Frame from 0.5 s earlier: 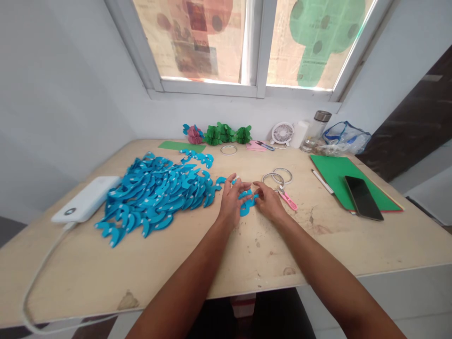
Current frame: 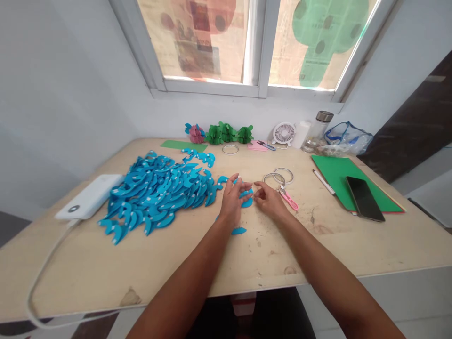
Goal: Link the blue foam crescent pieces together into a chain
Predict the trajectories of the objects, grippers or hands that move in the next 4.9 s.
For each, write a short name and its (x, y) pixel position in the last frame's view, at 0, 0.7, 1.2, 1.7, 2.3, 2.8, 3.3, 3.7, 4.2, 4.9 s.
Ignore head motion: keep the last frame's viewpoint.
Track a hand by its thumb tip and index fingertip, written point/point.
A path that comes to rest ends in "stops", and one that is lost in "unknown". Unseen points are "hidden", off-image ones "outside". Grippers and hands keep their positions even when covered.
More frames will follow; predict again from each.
short chain of blue foam crescents: (237, 230) (237, 230) (237, 230) (235, 225) (232, 226) (238, 208) (246, 198) (253, 203) (262, 206) (256, 202)
left hand: (241, 179)/(240, 176) (223, 175)/(226, 174) (208, 171)/(211, 168) (209, 173)/(212, 169) (205, 173)/(208, 169) (218, 172)/(219, 168) (240, 176)/(245, 177) (254, 184)/(255, 190) (263, 196)/(268, 200) (259, 190)/(262, 196)
right hand: (259, 200)/(253, 185) (252, 209)/(248, 191) (243, 232)/(232, 208) (244, 232)/(231, 209) (243, 233)/(228, 209) (248, 218)/(240, 191) (253, 194)/(254, 169) (261, 188)/(264, 167) (260, 187)/(264, 168) (266, 180)/(265, 184)

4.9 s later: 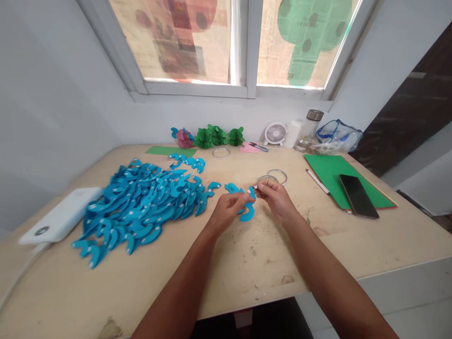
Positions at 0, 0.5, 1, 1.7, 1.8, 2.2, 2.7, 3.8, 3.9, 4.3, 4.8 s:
short chain of blue foam crescents: (249, 208) (250, 209) (251, 210) (248, 215) (246, 217) (245, 218) (246, 218) (244, 203) (243, 204) (243, 205) (242, 209)
left hand: (251, 197)/(255, 202) (252, 197)/(256, 205) (240, 188)/(248, 195) (243, 187)/(237, 177) (243, 188)/(235, 178) (243, 190)/(233, 178) (245, 190)/(237, 179) (242, 194)/(234, 179) (241, 194)/(234, 179) stops
right hand: (258, 185)/(257, 189) (253, 189)/(255, 192) (252, 191)/(255, 194) (249, 196)/(251, 198) (247, 197)/(249, 199) (245, 198)/(247, 201) (247, 197)/(247, 199) (245, 196)/(245, 199) (246, 196)/(243, 198) (246, 197)/(241, 198) (250, 195)/(246, 193)

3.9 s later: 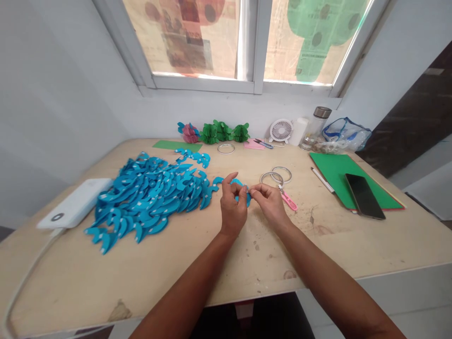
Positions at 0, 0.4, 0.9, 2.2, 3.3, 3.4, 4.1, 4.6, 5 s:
left hand: (246, 189)/(239, 174) (245, 188)/(238, 174) (246, 186)/(237, 174) (246, 186)/(235, 174) (250, 187)/(251, 193) (251, 188)/(251, 197) (250, 187)/(248, 199) (250, 188)/(246, 200) (248, 187)/(245, 200)
right hand: (250, 191)/(248, 194) (250, 193)/(245, 194) (254, 190)/(251, 189) (255, 187)/(253, 191) (261, 184)/(257, 186) (261, 184)/(258, 186) (252, 193)/(253, 190) (253, 192)/(254, 191) (251, 192)/(253, 195)

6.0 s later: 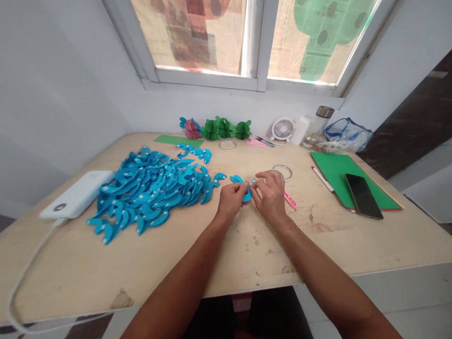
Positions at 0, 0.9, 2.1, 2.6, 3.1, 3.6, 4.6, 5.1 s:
short chain of blue foam crescents: (249, 193) (247, 192) (246, 190) (246, 191) (245, 190) (245, 191) (248, 184) (252, 182)

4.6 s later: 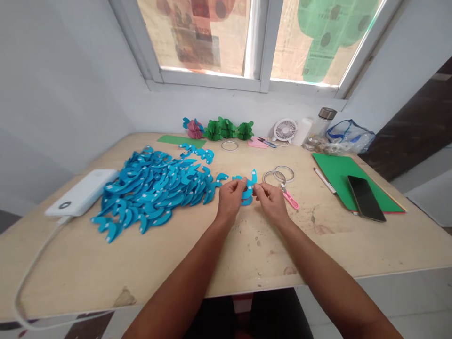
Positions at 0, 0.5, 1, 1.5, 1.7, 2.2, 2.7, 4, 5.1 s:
short chain of blue foam crescents: (251, 185) (255, 183) (252, 184) (249, 184) (251, 184) (252, 184) (247, 182) (257, 177) (260, 175)
left hand: (248, 179)/(246, 192) (249, 180)/(251, 190) (252, 183)/(250, 189) (248, 181)/(247, 186) (249, 182)/(247, 186) (250, 183)/(248, 187) (245, 181)/(244, 183) (253, 184)/(253, 190) (255, 186)/(257, 190)
right hand: (255, 186)/(253, 197) (255, 188)/(256, 194) (259, 183)/(258, 192) (258, 186)/(255, 185) (257, 187)/(254, 186) (257, 187)/(257, 190) stops

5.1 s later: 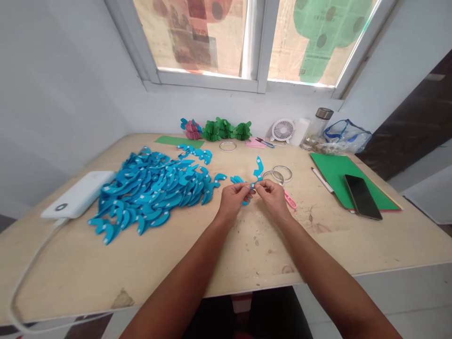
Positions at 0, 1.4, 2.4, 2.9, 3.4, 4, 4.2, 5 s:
short chain of blue foam crescents: (258, 175) (258, 175) (259, 176) (259, 175) (252, 174) (257, 175) (258, 175) (243, 187)
left hand: (253, 185)/(254, 190) (253, 187)/(255, 190) (253, 189)/(256, 193) (249, 189)/(253, 193) (246, 185)/(250, 190) (253, 187)/(253, 192) (254, 186)/(253, 189) (246, 184)/(248, 178)

